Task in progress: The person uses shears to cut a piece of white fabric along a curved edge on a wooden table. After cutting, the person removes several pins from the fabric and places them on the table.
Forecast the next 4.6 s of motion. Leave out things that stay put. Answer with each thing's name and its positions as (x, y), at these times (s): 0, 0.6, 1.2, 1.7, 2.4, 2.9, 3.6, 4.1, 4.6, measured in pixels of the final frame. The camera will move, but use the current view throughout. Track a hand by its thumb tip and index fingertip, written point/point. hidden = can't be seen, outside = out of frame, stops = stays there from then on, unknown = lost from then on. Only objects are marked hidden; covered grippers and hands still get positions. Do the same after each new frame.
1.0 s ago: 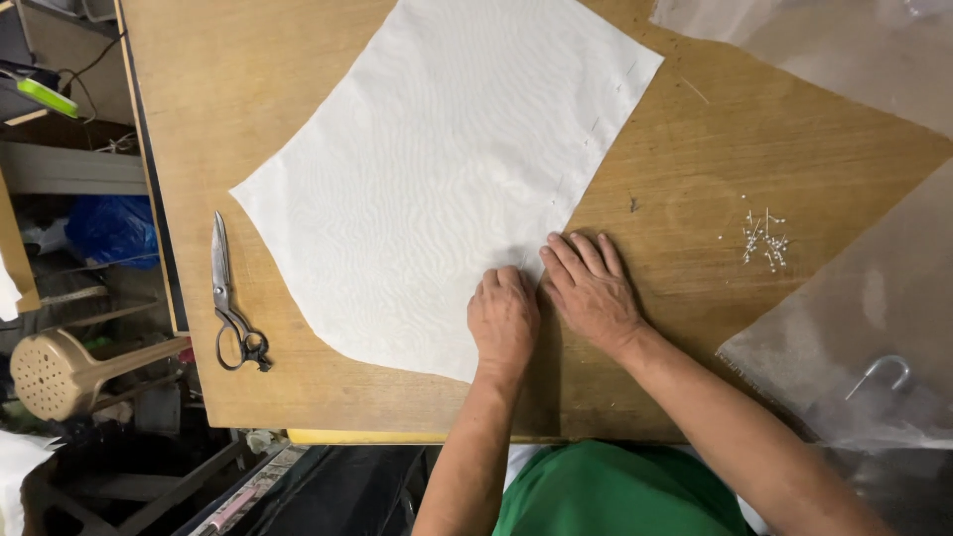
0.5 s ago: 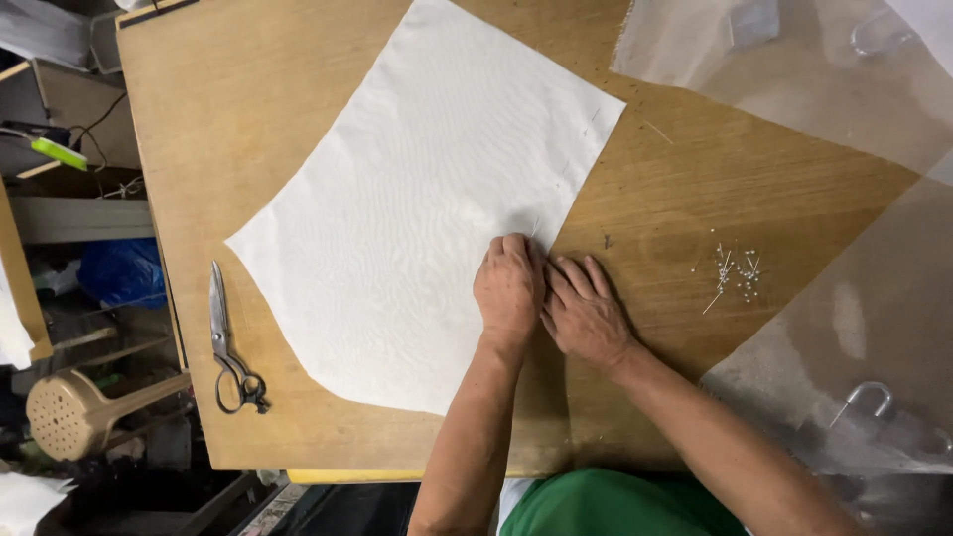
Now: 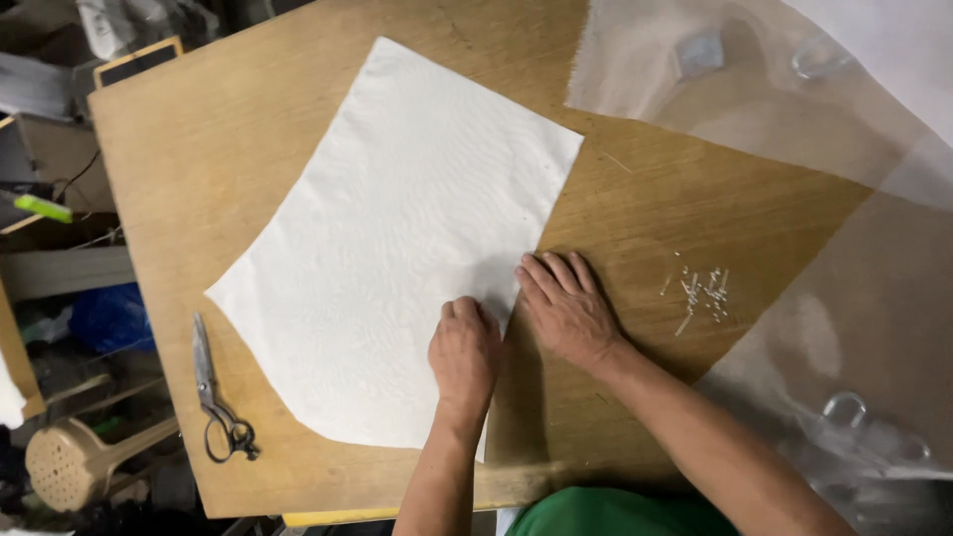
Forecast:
white fabric piece: (399, 253) (399, 253) (399, 253) (399, 253) (399, 253) (401, 253) (399, 328) (399, 299) (391, 295)
small bunch of sewing pins: (476, 304) (534, 235) (493, 238) (541, 163) (654, 263) (678, 268) (713, 277) stops
left hand: (488, 310)/(480, 312) (553, 250)/(547, 246) (505, 250)/(500, 253) (549, 169)/(538, 175) (658, 273)/(637, 277) (486, 375)/(464, 346) (442, 483)/(409, 453) (431, 466)/(389, 449) (468, 502)/(425, 480)
right hand: (521, 298)/(516, 269) (521, 316)/(513, 280) (550, 225)/(549, 192) (548, 227)/(553, 205) (661, 316)/(688, 272) (667, 260)/(673, 232) (587, 309)/(602, 253) (574, 297)/(580, 244) (587, 289)/(586, 249)

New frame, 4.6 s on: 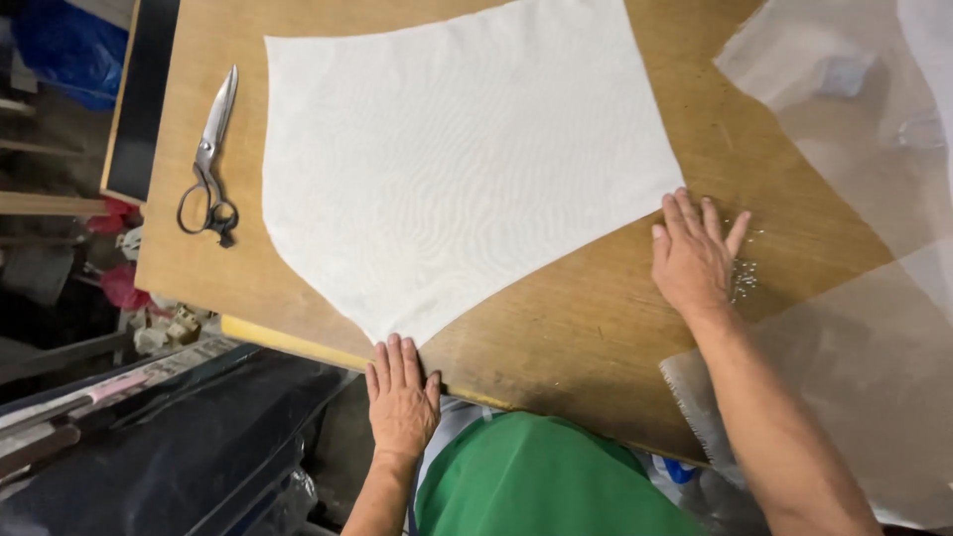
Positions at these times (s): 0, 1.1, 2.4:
white fabric piece: (454, 156) (444, 163) (437, 17)
left hand: (438, 375)/(407, 338) (306, 67)/(278, 34) (17, 9)/outside
right hand: (658, 225)/(668, 194) (570, 9)/outside (737, 126)/(742, 105)

